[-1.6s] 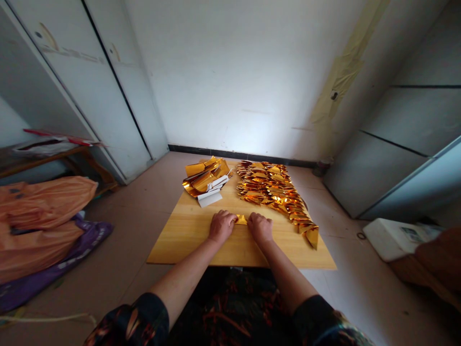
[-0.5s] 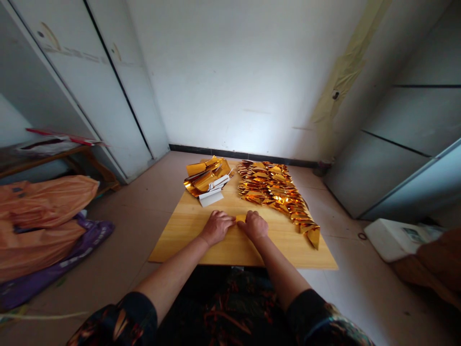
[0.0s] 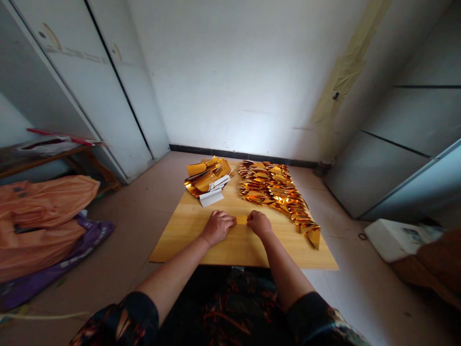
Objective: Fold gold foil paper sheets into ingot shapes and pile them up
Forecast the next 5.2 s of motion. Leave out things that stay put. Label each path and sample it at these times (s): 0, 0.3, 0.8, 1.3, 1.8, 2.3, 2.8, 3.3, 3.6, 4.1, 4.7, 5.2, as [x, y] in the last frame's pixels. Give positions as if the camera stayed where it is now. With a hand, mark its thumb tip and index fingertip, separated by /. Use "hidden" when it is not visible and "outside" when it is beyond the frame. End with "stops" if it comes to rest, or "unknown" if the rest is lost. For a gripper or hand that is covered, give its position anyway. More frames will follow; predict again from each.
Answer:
left hand: [231, 224]/[237, 225] [236, 224]/[236, 225] [234, 221]/[235, 220] [229, 222]/[235, 220] [235, 221]/[237, 218] [234, 219]/[235, 219] [233, 216]/[236, 219] [239, 221]/[237, 207] stops

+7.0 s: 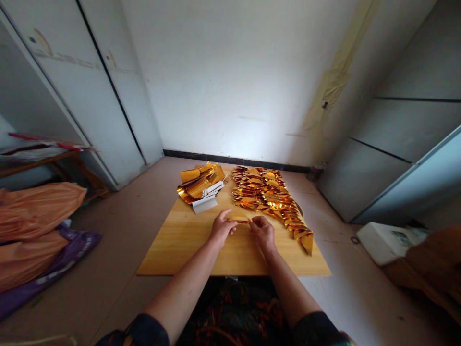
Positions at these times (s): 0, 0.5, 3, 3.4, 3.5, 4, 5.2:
gold foil paper ingot: [241, 220] [242, 217] hidden [263, 190] [263, 190] [256, 188] hidden
left hand: [238, 221]/[231, 209] [239, 221]/[233, 207] [233, 231]/[233, 220] [233, 232]/[234, 221] [233, 232]/[234, 221] [232, 230]/[233, 222] [201, 192]/[199, 196]

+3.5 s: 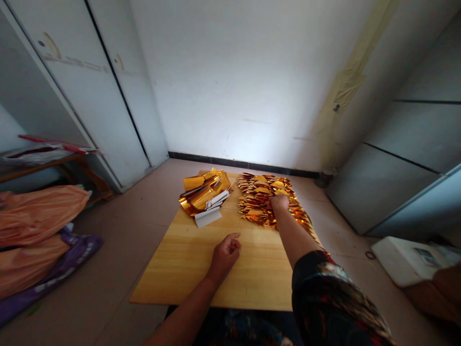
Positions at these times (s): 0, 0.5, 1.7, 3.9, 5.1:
gold foil sheet with white back: hidden hidden [209, 200] [236, 253] [241, 262]
left hand: [239, 250]/[240, 236] [238, 247]/[240, 238] [205, 202]/[203, 206] [227, 249]/[222, 234] [238, 292]/[242, 257]
right hand: [268, 198]/[270, 199] [263, 196]/[266, 194] [251, 249]/[251, 249] unknown

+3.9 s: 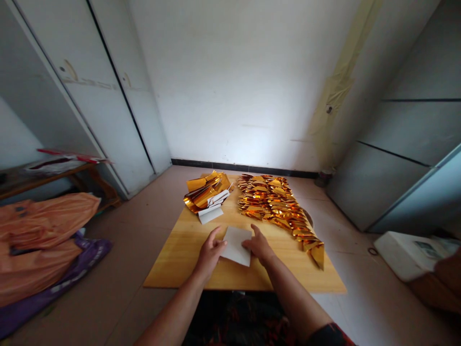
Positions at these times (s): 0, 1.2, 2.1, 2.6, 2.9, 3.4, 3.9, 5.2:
gold foil sheet with white back: [236, 245] [241, 254] [243, 262] [244, 254] [242, 249] stops
left hand: [228, 241]/[223, 229] [239, 280]/[243, 250] [238, 292]/[243, 275] [236, 254]/[235, 263] [235, 242]/[236, 245] [233, 251]/[235, 241] [232, 252]/[236, 245] [232, 248]/[234, 246]

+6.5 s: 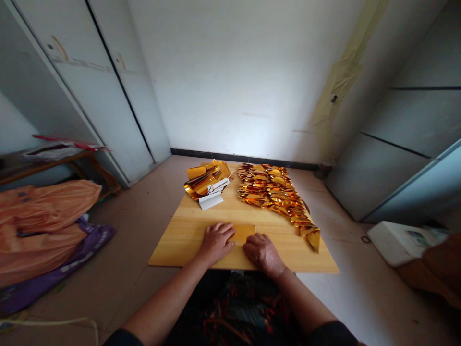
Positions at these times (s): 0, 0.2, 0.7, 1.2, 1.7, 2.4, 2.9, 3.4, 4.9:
left hand: [232, 242]/[237, 232] [229, 241]/[237, 232] [232, 248]/[237, 231] [233, 237]/[236, 233] [233, 225]/[231, 228] [233, 224]/[234, 228] [233, 224]/[234, 228] [236, 226]/[235, 229] [230, 235]/[235, 238]
right hand: [245, 249]/[246, 252] [252, 249]/[250, 252] [252, 246]/[250, 244] [252, 239]/[252, 244] [251, 225]/[252, 228] [252, 224]/[251, 227] [253, 224]/[251, 226] [252, 225]/[250, 225] [254, 233]/[251, 231]

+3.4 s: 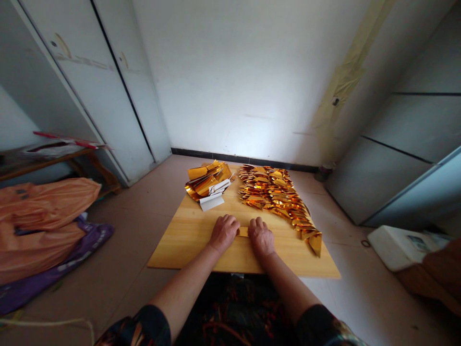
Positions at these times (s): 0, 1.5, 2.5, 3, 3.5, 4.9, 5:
left hand: [237, 228]/[236, 230] [231, 237]/[236, 240] [234, 233]/[239, 226] [235, 235]/[237, 235] [233, 238]/[238, 237] [233, 234]/[233, 234] [233, 234]/[234, 233]
right hand: [253, 227]/[251, 227] [255, 236]/[252, 233] [255, 233]/[253, 226] [255, 236]/[250, 236] [253, 240]/[252, 243] [256, 235]/[257, 238] [256, 235]/[258, 238]

